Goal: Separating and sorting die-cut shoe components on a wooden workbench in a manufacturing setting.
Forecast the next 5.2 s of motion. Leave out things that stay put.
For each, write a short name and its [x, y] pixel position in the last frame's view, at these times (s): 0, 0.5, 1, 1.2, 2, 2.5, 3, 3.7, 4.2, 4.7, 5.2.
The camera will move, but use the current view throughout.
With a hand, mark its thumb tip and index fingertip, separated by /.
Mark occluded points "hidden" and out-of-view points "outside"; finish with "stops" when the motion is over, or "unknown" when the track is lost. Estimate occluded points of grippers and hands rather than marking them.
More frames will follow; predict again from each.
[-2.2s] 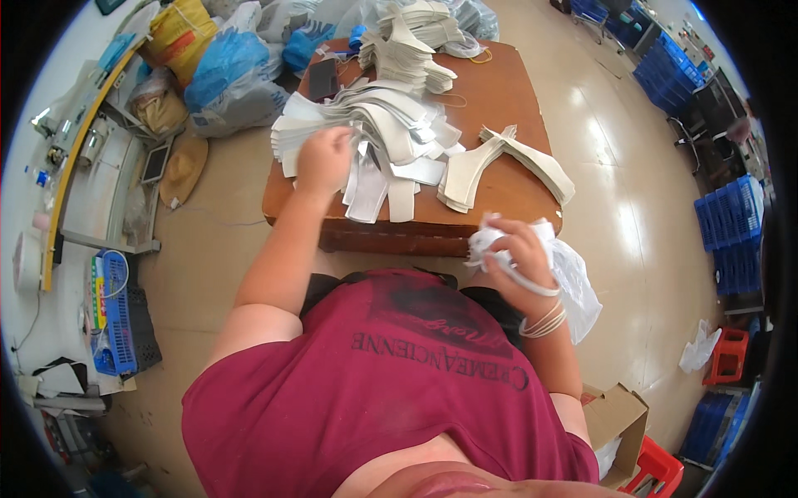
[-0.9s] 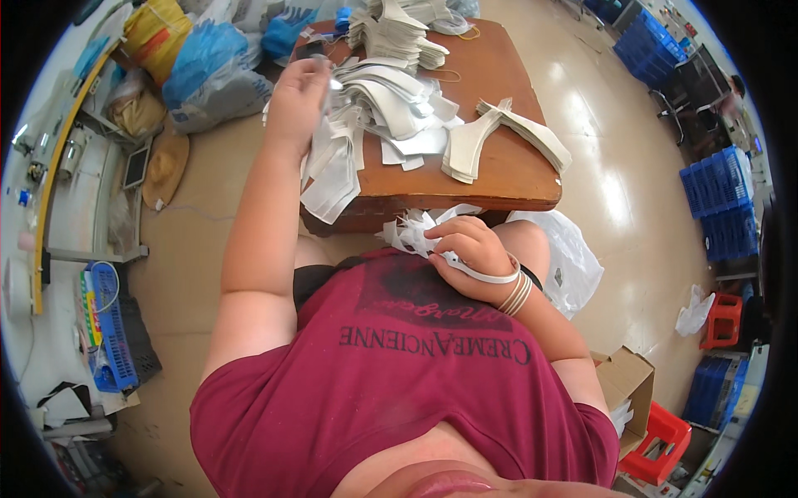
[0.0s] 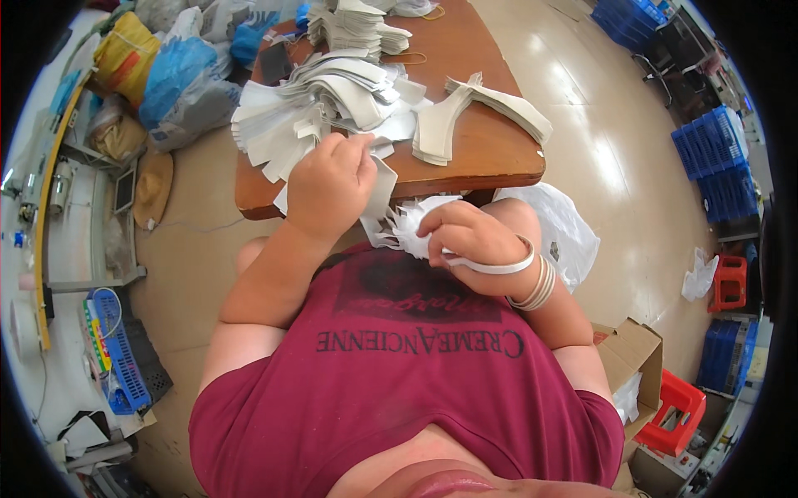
bunch of white backing film: [411, 227] [431, 232] [434, 239] [435, 238] [422, 236] [408, 221] [471, 232] [449, 223] [466, 230] [492, 224] [500, 186]
cream Y-shaped shoe piece: [377, 181] [429, 193] [432, 205] [427, 207] [422, 197] [395, 178] [260, 137] [438, 151] [453, 157] [449, 152] [471, 86]
left hand: [364, 153]/[369, 144] [419, 204]/[424, 192] [413, 221]/[433, 209] [420, 225]/[429, 214] [417, 204]/[418, 199] [379, 152]/[391, 153] [228, 102]/[237, 93] [429, 118]/[446, 130] [452, 123]/[456, 136] [417, 156]/[440, 127] [459, 83]/[457, 81]
right hand: [438, 258]/[438, 255] [433, 214]/[437, 205] [446, 219]/[446, 208] [452, 205]/[459, 186] [436, 221]/[435, 206] [424, 249]/[428, 244] [532, 255]/[532, 253] [488, 246]/[474, 238] [507, 213]/[516, 222] [525, 202]/[542, 210] [532, 114]/[540, 124]

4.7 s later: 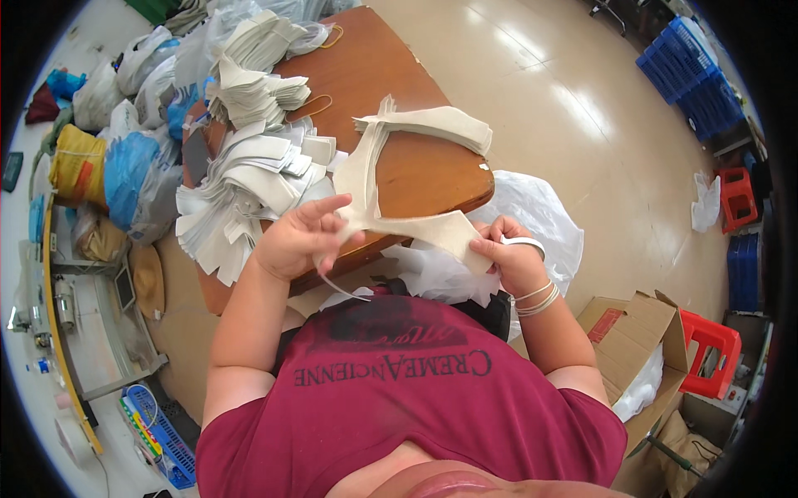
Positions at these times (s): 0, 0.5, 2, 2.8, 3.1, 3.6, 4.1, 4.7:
bunch of white backing film: [443, 274] [449, 218] [456, 228] [453, 231] [421, 237] [359, 331] [338, 312] [308, 315]
cream Y-shaped shoe piece: [368, 222] [386, 116] stops
left hand: [333, 243]/[353, 192] [372, 118]/[372, 114] [386, 165]/[379, 132] [371, 155]/[358, 133] [360, 227]/[361, 210] [351, 301]/[363, 291] [228, 260]/[232, 249] [262, 221]/[236, 206]
right hand: [475, 239]/[498, 240] [464, 122]/[477, 129] [463, 144]/[475, 132] [464, 157]/[477, 141] [396, 288]/[400, 279] [363, 326]/[362, 321] [342, 300]/[339, 296] [322, 311]/[319, 309]

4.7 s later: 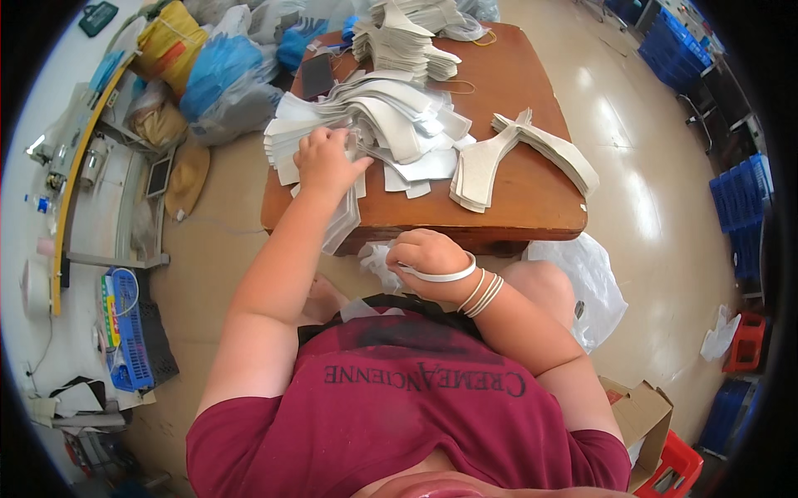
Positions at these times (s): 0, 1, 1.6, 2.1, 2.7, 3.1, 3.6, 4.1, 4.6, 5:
bunch of white backing film: [380, 265] [381, 272] [400, 263] [416, 271] [409, 250] [416, 271] [404, 268] [392, 266] [398, 264] [379, 275]
cream Y-shaped shoe piece: hidden [326, 194] [357, 220] [334, 215] [350, 167] [351, 168] [350, 163] [350, 162] [336, 152] [354, 209]
small stack of cream shoe pieces: [349, 147] [328, 200] [357, 224] [334, 217] [349, 169] [350, 168] [351, 164] [360, 169] stops
left hand: [362, 159]/[343, 133] [345, 184]/[344, 191] [352, 244]/[360, 199] [297, 234]/[310, 223] [312, 187]/[312, 178] [305, 191]/[312, 174] [341, 172]/[343, 161] [350, 168]/[343, 150] [325, 151]/[322, 145] [343, 197]/[340, 188]
right hand: [396, 267]/[396, 264] [362, 299]/[394, 248] [391, 248]/[407, 232] [410, 239]/[429, 228] [419, 205]/[440, 198] [422, 261]/[437, 252] [395, 267]/[406, 265] [392, 273]/[404, 264] [397, 250]/[405, 246] [399, 298]/[391, 295]

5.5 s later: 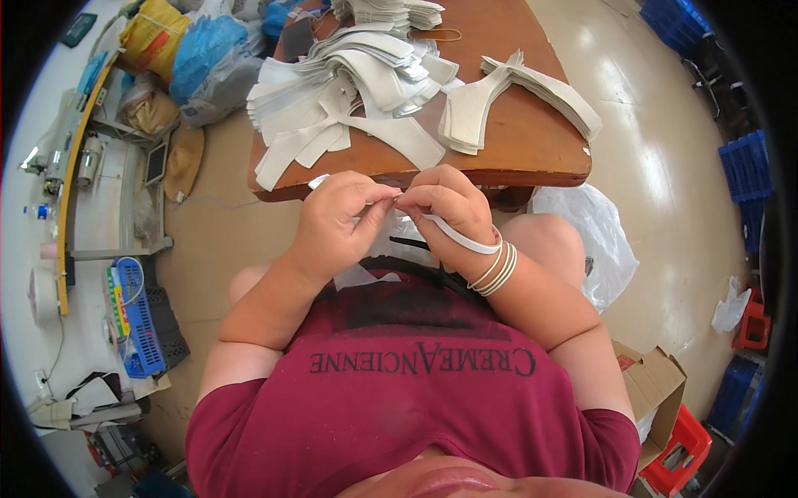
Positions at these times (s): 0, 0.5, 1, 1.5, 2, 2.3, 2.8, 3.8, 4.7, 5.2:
bunch of white backing film: [405, 237] [415, 239] [407, 246] [403, 241] [397, 237] [399, 227] [379, 227] [496, 228] [530, 172] [529, 191]
cream Y-shaped shoe piece: [394, 199] [406, 209] [412, 192] [414, 195] [403, 179] [405, 189] [342, 157] [535, 100] [517, 67] [511, 68]
left hand: [386, 201]/[393, 190] [383, 219]/[400, 210] [406, 200]/[409, 196] [403, 197]/[413, 195] [394, 186]/[405, 177] [395, 184]/[406, 185] [317, 135]/[326, 139] [482, 88]/[492, 89] [498, 66]/[486, 74] [491, 66]/[463, 69]
right hand: [414, 209]/[406, 201] [424, 206]/[422, 182] [420, 202]/[422, 192] [423, 210]/[422, 197] [416, 209]/[413, 188] [421, 218]/[421, 204] [415, 256]/[411, 252] [588, 199]/[555, 197] [575, 100]/[563, 101] [523, 116]/[522, 133]

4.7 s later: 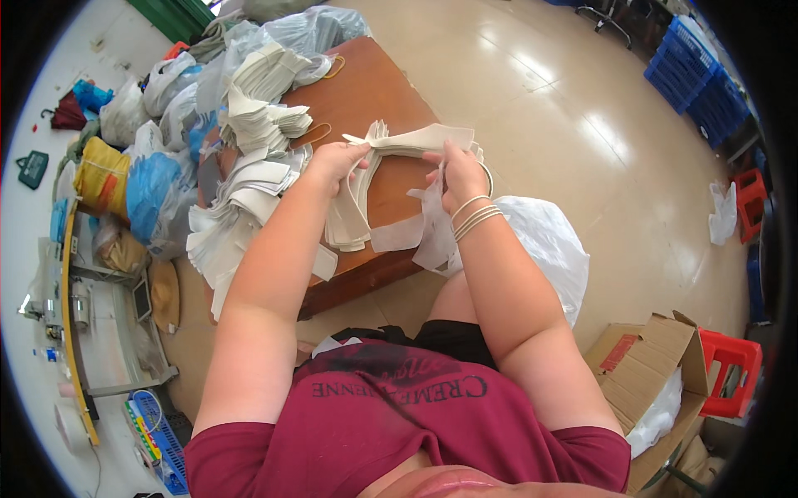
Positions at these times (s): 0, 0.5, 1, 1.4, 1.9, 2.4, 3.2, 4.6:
bunch of white backing film: [434, 230] [428, 256] [396, 315] [341, 340] [286, 331] [324, 337] [328, 342] [302, 363]
cream Y-shaped shoe piece: [259, 252] [259, 252] [259, 252] [260, 251] [260, 293] [296, 300] [301, 305] [267, 314]
left hand: [371, 143]/[365, 154] [367, 144]/[347, 157] [226, 230]/[226, 229] [261, 243]/[245, 238] [259, 279]/[254, 274] [302, 299]/[306, 283] [301, 303]/[302, 296] [251, 275]/[256, 270]
right hand: [449, 139]/[442, 144] [393, 191]/[403, 204] [374, 315]/[378, 304] [330, 338]/[332, 333] [316, 319]/[296, 320] [332, 305]/[310, 300] [322, 298]/[302, 257] [320, 357]/[320, 352]

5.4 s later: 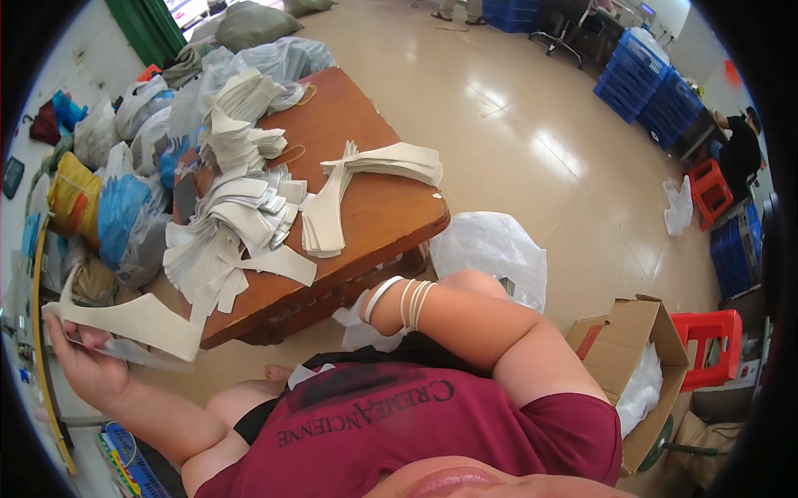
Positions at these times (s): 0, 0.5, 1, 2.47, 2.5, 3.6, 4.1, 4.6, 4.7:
bunch of white backing film: [364, 329] [358, 306] [381, 284] [411, 243] [409, 242] [404, 243] [403, 244] [343, 290] [337, 337]
cream Y-shaped shoe piece: [87, 314] [286, 202] [336, 178] [347, 155] [348, 153] [354, 157] [353, 154] [337, 165] [337, 165]
left hand: [55, 312]/[65, 319] [279, 209]/[280, 190] [304, 183]/[314, 170] [336, 168]/[330, 171] [337, 170]/[330, 173] [343, 156]/[335, 152] [337, 154]/[329, 144] [237, 274]/[227, 263] [243, 276]/[233, 263]
right hand: [378, 332]/[364, 322] [363, 266]/[376, 269] [377, 211]/[390, 223] [410, 152]/[420, 165] [411, 152]/[421, 165] [405, 170]/[413, 164] [403, 170]/[411, 164] [357, 343]/[350, 330] [348, 343]/[343, 333]

